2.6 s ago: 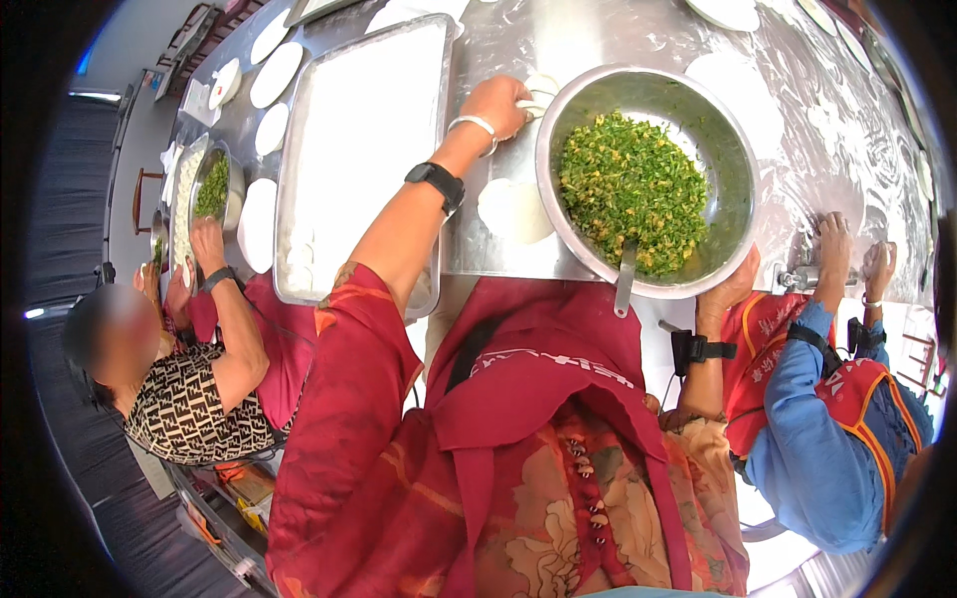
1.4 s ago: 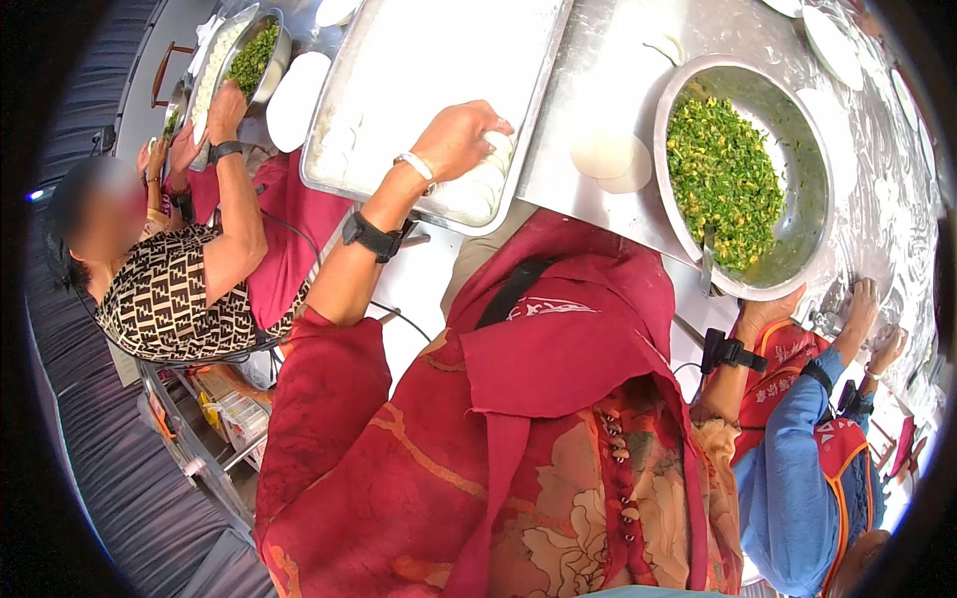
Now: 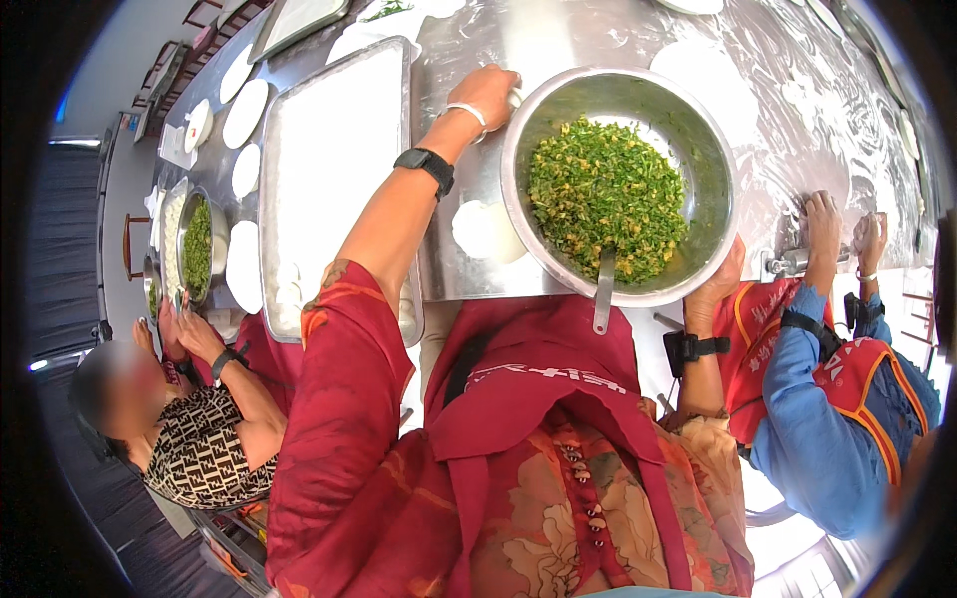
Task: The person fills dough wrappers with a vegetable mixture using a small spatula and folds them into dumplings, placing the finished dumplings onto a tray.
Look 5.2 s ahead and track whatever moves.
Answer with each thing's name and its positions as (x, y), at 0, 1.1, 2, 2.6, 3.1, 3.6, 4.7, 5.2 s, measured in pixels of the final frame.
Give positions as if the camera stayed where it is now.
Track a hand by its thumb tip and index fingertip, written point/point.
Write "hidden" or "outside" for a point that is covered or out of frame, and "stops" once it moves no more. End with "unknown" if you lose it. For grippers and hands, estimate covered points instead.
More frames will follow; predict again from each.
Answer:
white crescent dumpling: (513, 97) (395, 225) (409, 222) hidden hidden hidden (388, 232) (388, 232)
round dough wrapper: (481, 229) (481, 229) (481, 229) (503, 219) (484, 212) (487, 222) (512, 268) (547, 262)
small metal spatula: (604, 292) (604, 292) (604, 292) (604, 292) (604, 292) (604, 292) (677, 233) (609, 149)
left hand: (509, 102)/(518, 83) (390, 234)/(399, 217) (393, 231)/(399, 213) (483, 212)/(489, 189) (476, 218)/(475, 209) (483, 229)/(479, 219) (485, 269)/(508, 240) (517, 257)/(546, 237)
right hand: (706, 239)/(715, 222) (713, 233)/(726, 219) (718, 237)/(729, 225) (709, 231)/(716, 218) (699, 230)/(711, 217) (722, 288)/(726, 273) (692, 228)/(696, 221) (618, 155)/(611, 145)

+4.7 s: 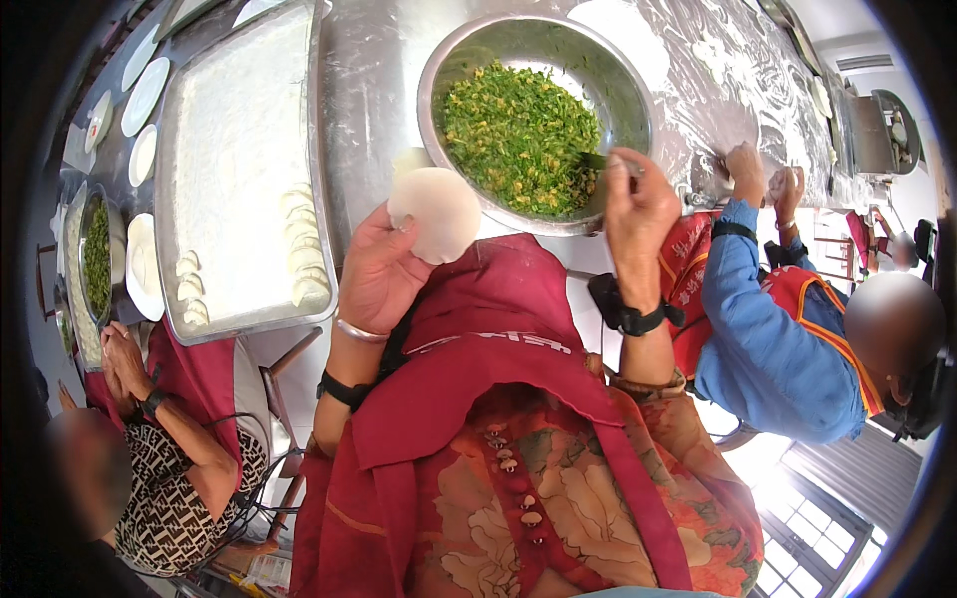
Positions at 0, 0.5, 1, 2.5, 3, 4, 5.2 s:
round dough wrapper: (434, 214) (470, 203) (469, 204) (466, 202) (445, 143) (457, 148) (452, 157)
small metal spatula: (604, 161) (534, 82) (584, 148) (541, 120) (563, 104) (529, 147) (506, 159)
left hand: (407, 216)/(426, 185) (439, 200)/(466, 179) (442, 201)/(465, 181) (442, 199)/(464, 177) (412, 124)/(449, 110) (412, 125)/(462, 110) (397, 137)/(453, 122)
right hand: (617, 158)/(620, 152) (541, 90)/(533, 80) (575, 152)/(570, 140) (575, 114)/(558, 111) (605, 105)/(587, 98) (590, 138)/(573, 130) (546, 213)/(545, 196)

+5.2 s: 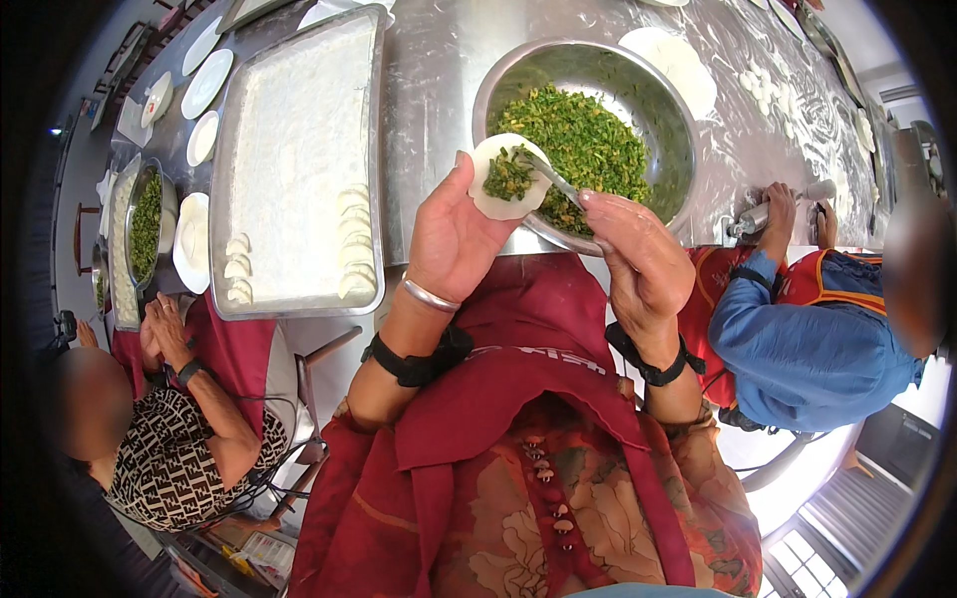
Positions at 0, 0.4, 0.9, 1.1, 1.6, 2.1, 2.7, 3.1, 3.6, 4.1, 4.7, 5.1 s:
round dough wrapper: (508, 176) (488, 183) (474, 190) (476, 187) (501, 159) (490, 148) (513, 187) (505, 182) (531, 187) (551, 207) (551, 189) (553, 155)
small metal spatula: (559, 182) (623, 153) (594, 146) (594, 142) (580, 162) (542, 191) (587, 183) (619, 196) (581, 250) stops
left hand: (458, 151)/(511, 143) (438, 162)/(487, 151) (426, 175)/(470, 161) (427, 171)/(472, 157) (458, 134)/(507, 124) (446, 118)/(499, 107) (468, 157)/(517, 149) (467, 159)/(507, 151) (500, 165)/(535, 153) (530, 188)/(567, 179) (562, 194)/(569, 163) (530, 165)/(534, 129)
right hand: (593, 237)/(593, 220) (654, 166)/(646, 151) (623, 139)/(610, 134) (638, 142)/(622, 136) (626, 177)/(613, 159) (580, 247)/(569, 225) (642, 169)/(624, 162) (664, 208)/(655, 193) (574, 258)/(576, 220) (572, 211)/(575, 203) (573, 175)/(576, 160) (595, 179)/(604, 146)

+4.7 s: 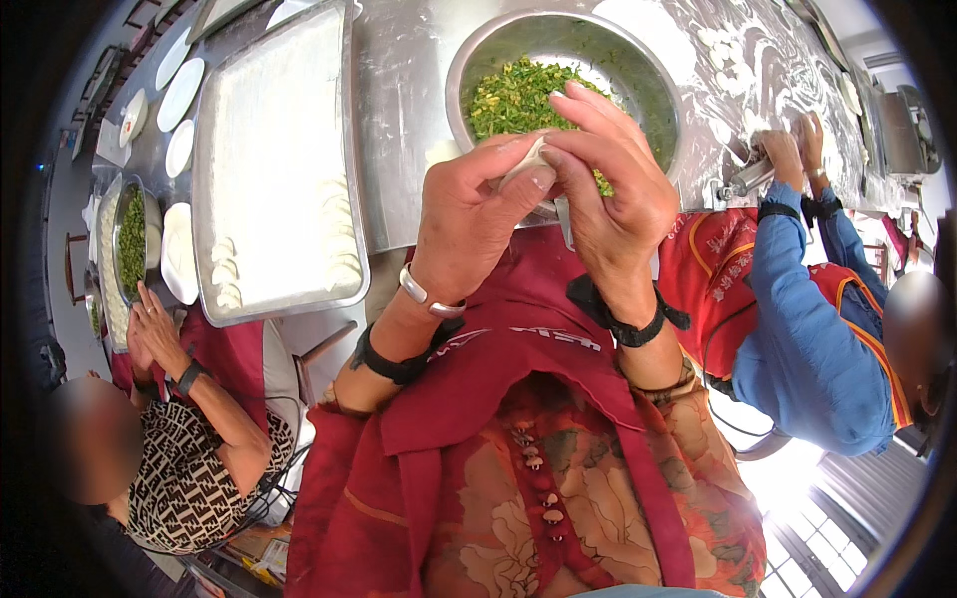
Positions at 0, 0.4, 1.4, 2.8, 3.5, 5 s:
round dough wrapper: (532, 166) (533, 130) (539, 139) (549, 161) (550, 172) (539, 181)
left hand: (544, 170)/(549, 137) (509, 143)/(511, 106) (520, 154)/(526, 114) (534, 167)/(530, 125) (537, 180)/(542, 141) (547, 196)/(544, 135)
right hand: (554, 150)/(556, 134) (577, 152)/(585, 118) (597, 145)/(599, 121) (563, 170)/(571, 147) (554, 182)/(559, 147) (556, 181)/(560, 160)

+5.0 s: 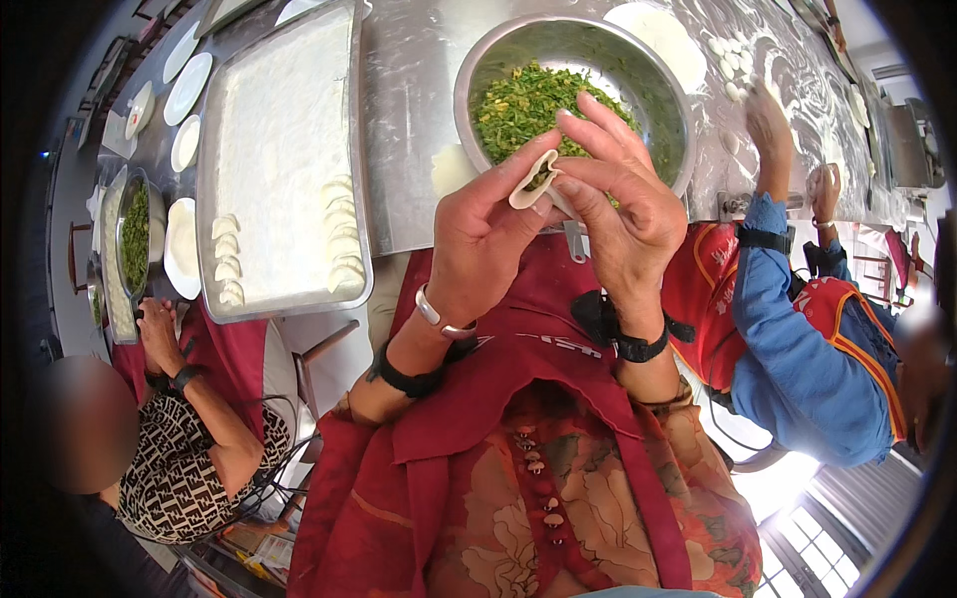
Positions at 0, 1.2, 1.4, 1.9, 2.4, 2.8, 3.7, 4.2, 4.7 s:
round dough wrapper: (540, 182) (550, 230) (557, 229) (561, 238) (559, 264) (562, 263) (531, 216) (536, 200) (538, 202)
left hand: (548, 199)/(546, 136) (550, 228)/(557, 152) (550, 227)/(549, 149) (556, 241)/(558, 161) (557, 246)/(559, 180) (555, 248)/(559, 198) (501, 203)/(538, 160) (506, 208)/(536, 141) (516, 210)/(540, 141)
right hand: (558, 183)/(562, 161) (546, 227)/(545, 207) (548, 215)/(550, 203) (551, 228)/(547, 200) (540, 246)/(545, 231) (537, 253)/(532, 218) (518, 229)/(517, 151) (542, 201)/(553, 134) (560, 190)/(563, 172)

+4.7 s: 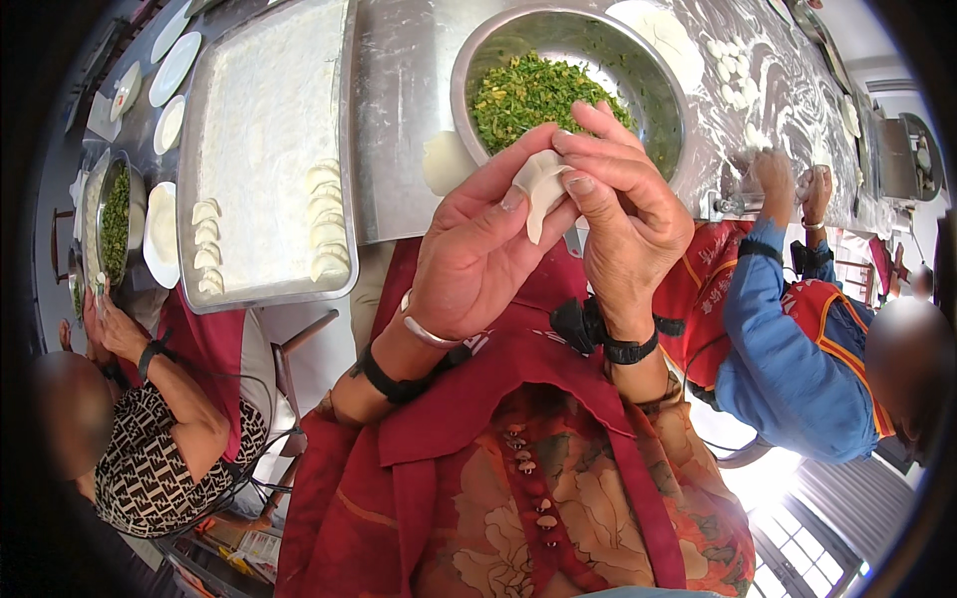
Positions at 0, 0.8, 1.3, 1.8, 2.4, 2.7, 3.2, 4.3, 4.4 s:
round dough wrapper: (543, 187) (549, 201) (551, 225) (546, 245) (552, 209) (545, 214) (546, 222) hidden hidden
left hand: (521, 193)/(544, 127) (491, 174)/(557, 148) (487, 168)/(567, 178) (514, 168)/(581, 179) (546, 226)/(554, 163) (539, 216)/(562, 178) (534, 217)/(560, 199) (524, 205)/(538, 137) (519, 205)/(536, 141)
right hand: (565, 175)/(569, 158) (549, 204)/(548, 176) (542, 240)/(537, 206) (550, 238)/(546, 220) (554, 196)/(552, 178) (545, 191)/(538, 176) (532, 192)/(525, 172) (522, 195)/(513, 143) (521, 197)/(517, 137)

